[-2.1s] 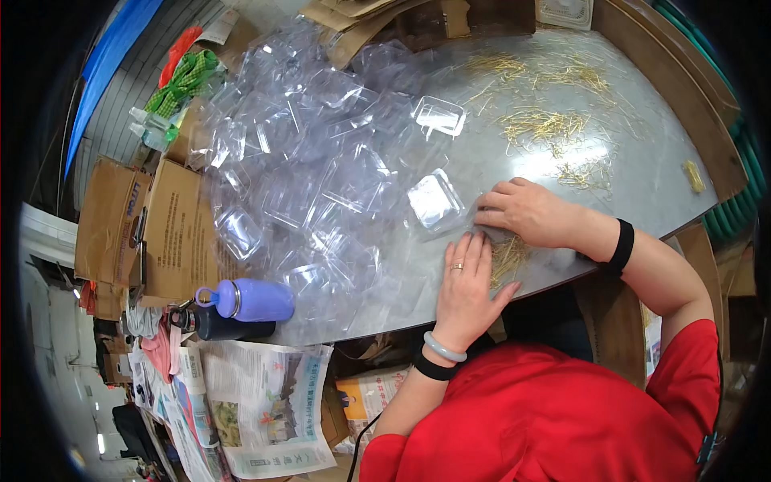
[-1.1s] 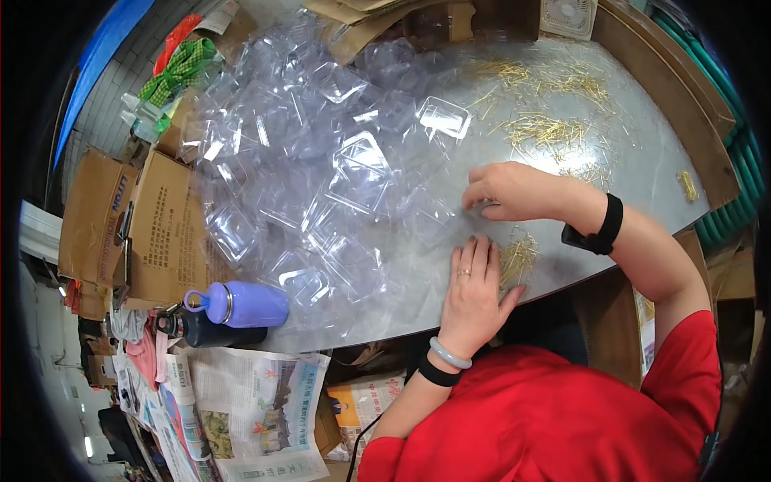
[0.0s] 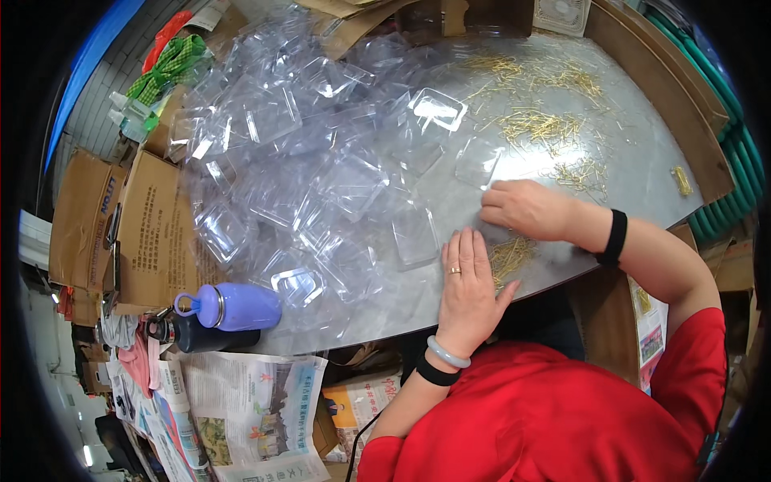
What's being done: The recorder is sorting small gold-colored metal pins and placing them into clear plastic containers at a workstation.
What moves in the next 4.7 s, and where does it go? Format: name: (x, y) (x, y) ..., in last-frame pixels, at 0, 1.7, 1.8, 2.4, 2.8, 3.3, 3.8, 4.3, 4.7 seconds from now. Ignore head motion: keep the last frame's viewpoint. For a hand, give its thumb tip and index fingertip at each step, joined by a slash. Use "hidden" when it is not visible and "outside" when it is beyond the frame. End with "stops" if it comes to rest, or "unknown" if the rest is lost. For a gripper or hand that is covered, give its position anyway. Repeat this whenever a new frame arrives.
left hand: (514, 280)/(480, 234) (497, 285)/(487, 230) (492, 291)/(480, 239) (493, 286)/(491, 245) (496, 277)/(506, 236) (497, 292)/(478, 244) (510, 291)/(505, 241) (510, 280)/(507, 239) (501, 280)/(502, 234)
right hand: (502, 224)/(488, 219) (522, 280)/(508, 254) (519, 279)/(508, 254) (525, 277)/(513, 265) (522, 280)/(513, 242) (520, 272)/(516, 249) (535, 282)/(521, 250) (525, 275)/(519, 227) (526, 282)/(514, 243)

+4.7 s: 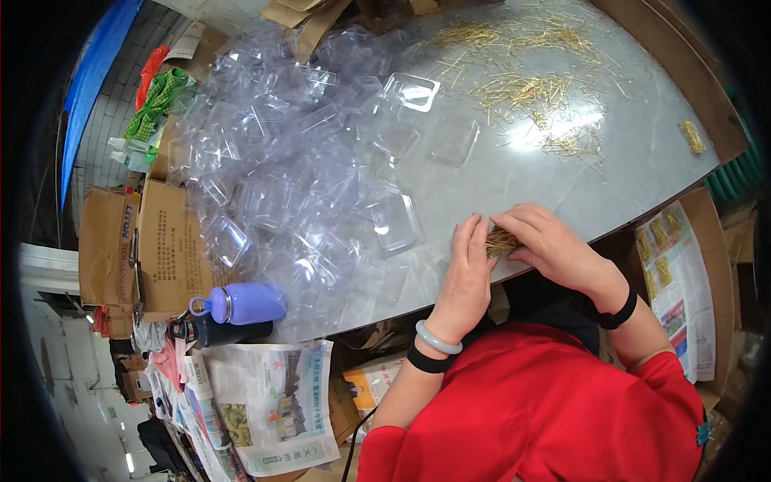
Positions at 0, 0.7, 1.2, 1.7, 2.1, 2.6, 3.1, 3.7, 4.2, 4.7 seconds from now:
bunch of gold pins: (500, 242) (488, 235) (490, 238) (490, 237) (491, 231) (495, 216) (491, 228) (494, 276) (488, 328) (494, 241)
clear plastic container: (454, 140) (454, 140) (449, 139) (447, 240) (464, 259) (484, 231) (466, 281) (497, 315) (498, 330) (495, 245)
left hand: (490, 259)/(482, 213) (475, 247)/(467, 195) (453, 157)/(424, 125) (457, 264)/(429, 235) (468, 281)/(452, 242) (472, 242)/(477, 220) (438, 282)/(429, 246) (467, 309)/(495, 301) (464, 315)/(496, 302) (487, 248)/(452, 221)
right hand: (517, 260)/(497, 221) (520, 244)/(501, 227) (518, 242)/(501, 223) (529, 239)/(499, 225) (527, 238)/(506, 222) (519, 230)/(510, 207) (524, 242)/(508, 221) (528, 266)/(506, 263) (519, 324)/(499, 321) (515, 239)/(501, 227)

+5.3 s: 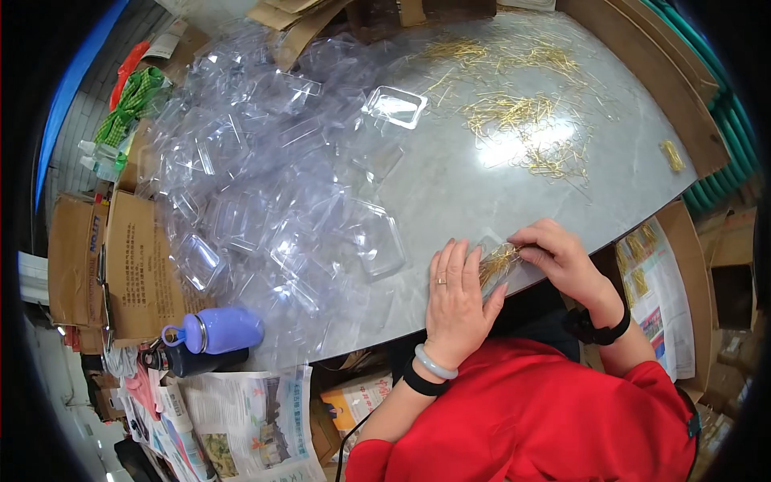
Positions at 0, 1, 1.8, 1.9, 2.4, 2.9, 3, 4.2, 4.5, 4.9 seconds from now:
bunch of gold pins: (496, 261) (491, 263) (491, 264) (491, 264) (490, 266) (486, 268) (483, 274) (460, 261) (458, 252) (434, 205)
clear plastic container: (495, 263) (491, 265) (491, 264) (491, 264) (491, 266) (487, 268) (486, 272) (460, 260) (458, 252) (436, 204)
bunch of gold pins: hidden hidden hidden hidden hidden hidden hidden (510, 179) (523, 210) (518, 212)
left hand: (502, 284)/(476, 247) (498, 287)/(472, 248) (497, 286)/(474, 251) (497, 286)/(475, 251) (497, 287)/(473, 250) (494, 287)/(471, 250) (493, 288)/(470, 251) (472, 282)/(441, 241) (471, 277)/(436, 240) (481, 304)/(468, 280)
right hand: (523, 257)/(512, 237) (518, 258)/(521, 249) (499, 242)/(499, 232) (499, 243)/(499, 234) (497, 243)/(498, 235) (496, 251)/(502, 245) (493, 255)/(497, 249) (510, 191)/(509, 153) (511, 240)/(511, 184) (516, 223)/(510, 184)

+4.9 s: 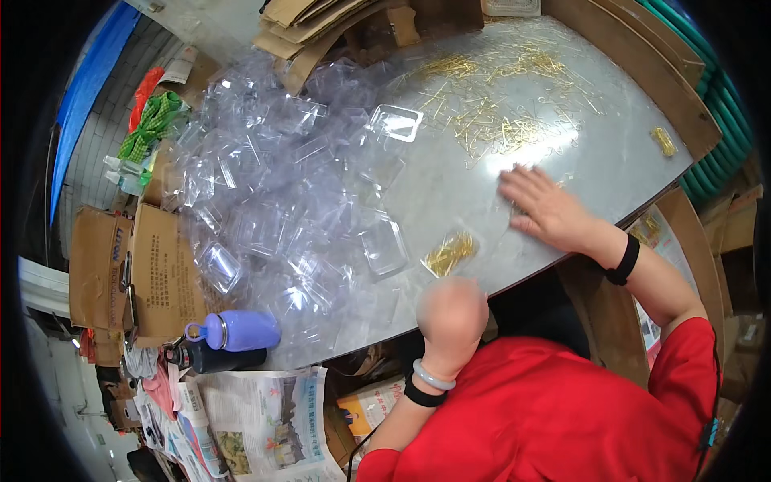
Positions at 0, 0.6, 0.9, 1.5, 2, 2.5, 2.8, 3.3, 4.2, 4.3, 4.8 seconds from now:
bunch of gold pins: (513, 211) (511, 227) (504, 208) (509, 222) (500, 222) (491, 238) (493, 239) (495, 243) (486, 239) (484, 237) (481, 246)
left hand: (484, 299)/(470, 277) (480, 271)/(459, 248) (466, 265)/(456, 255) (502, 271)/(488, 230) (507, 270)/(477, 226) (509, 268)/(470, 224) (509, 267)/(469, 225) (509, 268)/(472, 224) (471, 281)/(472, 249) (483, 280)/(484, 247) (485, 278)/(465, 229)
right hand: (514, 221)/(506, 186) (513, 239)/(506, 208) (505, 236)/(496, 210) (494, 198)/(481, 177) (532, 196)/(525, 175) (499, 209)/(477, 199) (513, 175)/(495, 159) (518, 224)/(501, 210) (493, 266)/(503, 208) (490, 269)/(499, 210) (503, 246)/(492, 224)

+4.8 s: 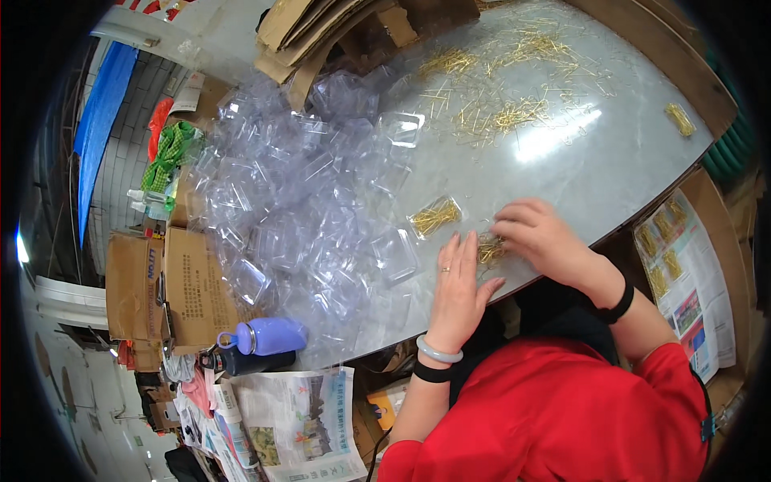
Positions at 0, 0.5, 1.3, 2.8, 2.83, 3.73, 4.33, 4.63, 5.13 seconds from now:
bunch of gold pins: (489, 248) (503, 250) (502, 256) (477, 268) (478, 267) (503, 260) (495, 258) (496, 261) (501, 234)
left hand: (496, 279)/(472, 233) (501, 272)/(482, 229) (498, 271)/(485, 232) (473, 285)/(460, 258) (474, 284)/(463, 257) (497, 276)/(489, 242) (493, 275)/(482, 235) (488, 279)/(478, 236) (421, 254)/(420, 229)
right hand: (512, 247)/(499, 226) (509, 261)/(501, 218) (510, 268)/(488, 225) (500, 281)/(480, 256) (500, 281)/(482, 256) (521, 273)/(500, 240) (508, 268)/(488, 236) (514, 271)/(493, 241) (532, 240)/(514, 218)

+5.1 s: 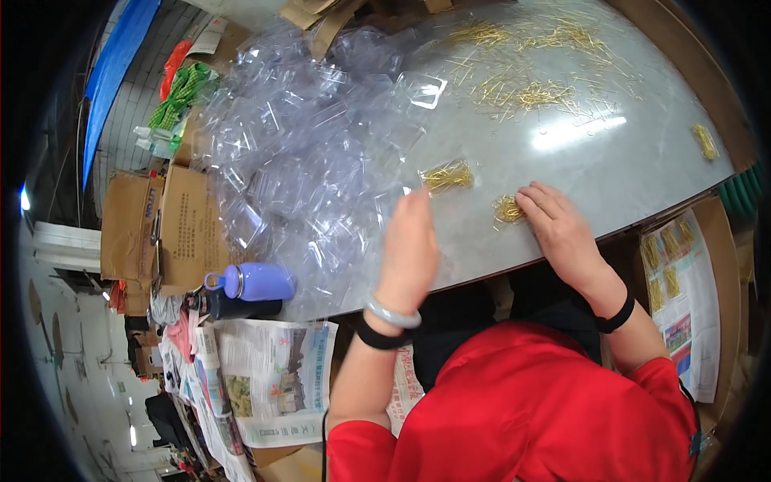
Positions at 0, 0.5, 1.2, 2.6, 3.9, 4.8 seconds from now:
bunch of gold pins: (447, 177) (447, 177) (476, 211) (483, 247) (501, 235) (493, 231)
clear plastic container: (447, 177) (447, 177) (477, 214) (486, 250) (502, 237) (494, 230)
bunch of gold pins: (507, 210) (506, 209) (511, 211) (480, 238) (501, 233) (495, 229)
left hand: (422, 216)/(425, 190) (413, 171)/(402, 174) (438, 215)/(446, 217) (464, 237)/(463, 224) (487, 253)/(482, 222) (484, 249)/(482, 223)
right hand: (538, 221)/(523, 196) (537, 218)/(522, 195) (537, 220)/(523, 195) (512, 252)/(493, 235) (516, 217)/(509, 188) (509, 240)/(510, 220)

